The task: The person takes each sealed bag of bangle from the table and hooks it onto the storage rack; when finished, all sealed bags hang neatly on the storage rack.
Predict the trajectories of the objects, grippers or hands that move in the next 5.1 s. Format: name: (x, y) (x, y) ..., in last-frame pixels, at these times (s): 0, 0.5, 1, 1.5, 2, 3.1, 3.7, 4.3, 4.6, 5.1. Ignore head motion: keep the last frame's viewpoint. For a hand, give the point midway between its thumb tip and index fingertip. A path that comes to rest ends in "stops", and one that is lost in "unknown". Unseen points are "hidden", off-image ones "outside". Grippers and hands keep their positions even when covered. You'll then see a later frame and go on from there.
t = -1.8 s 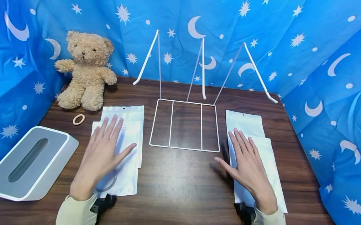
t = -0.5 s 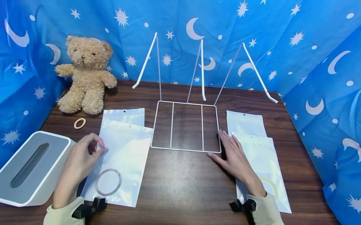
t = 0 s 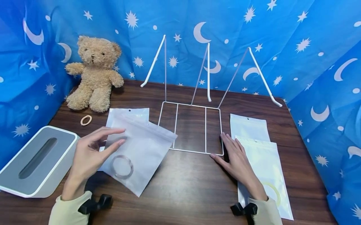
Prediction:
sealed bag with gray bangle: (135, 152) (141, 133) (144, 120) (151, 114) (162, 88) (162, 75) stops
sealed bag with brownish bangle: (129, 114) (129, 114) (129, 114) (129, 114) (129, 114) (129, 114) (129, 114) (125, 139) (127, 138) (134, 136)
left hand: (125, 136) (120, 117) (121, 105) (130, 91) (144, 67) (145, 64) (114, 110) (117, 133) (121, 131) (127, 128)

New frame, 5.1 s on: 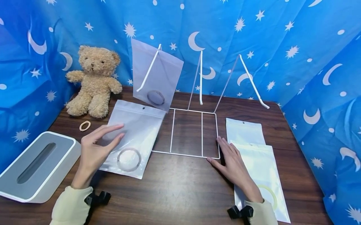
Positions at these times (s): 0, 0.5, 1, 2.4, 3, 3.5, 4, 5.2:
sealed bag with brownish bangle: (131, 139) (174, 141) (200, 137) (196, 91) (195, 87) (192, 85) stops
left hand: (125, 131) (156, 134) (179, 130) (186, 83) (182, 90) (159, 130) (156, 139) (159, 143)

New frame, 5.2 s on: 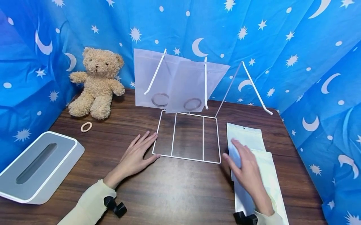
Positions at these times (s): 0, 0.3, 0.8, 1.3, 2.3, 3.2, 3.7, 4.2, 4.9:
sealed bag with yellow bangle: (261, 187) (261, 187) (256, 184) (256, 183) (269, 153) (253, 130) (239, 104) (240, 103) (244, 90)
right hand: (231, 149) (270, 166) (269, 174) (267, 173) (286, 151) (268, 129) (254, 103) (256, 102) (262, 147)

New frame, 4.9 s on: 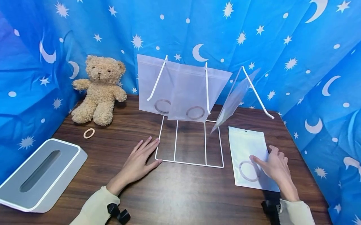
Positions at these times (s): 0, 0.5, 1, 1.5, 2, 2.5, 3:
sealed bag with mauve bangle: (252, 157) (254, 158) (272, 159) (247, 159) (210, 141) (208, 139) hidden
right hand: (265, 151) (262, 151) (281, 158) (258, 161) (220, 146) (217, 141) unknown

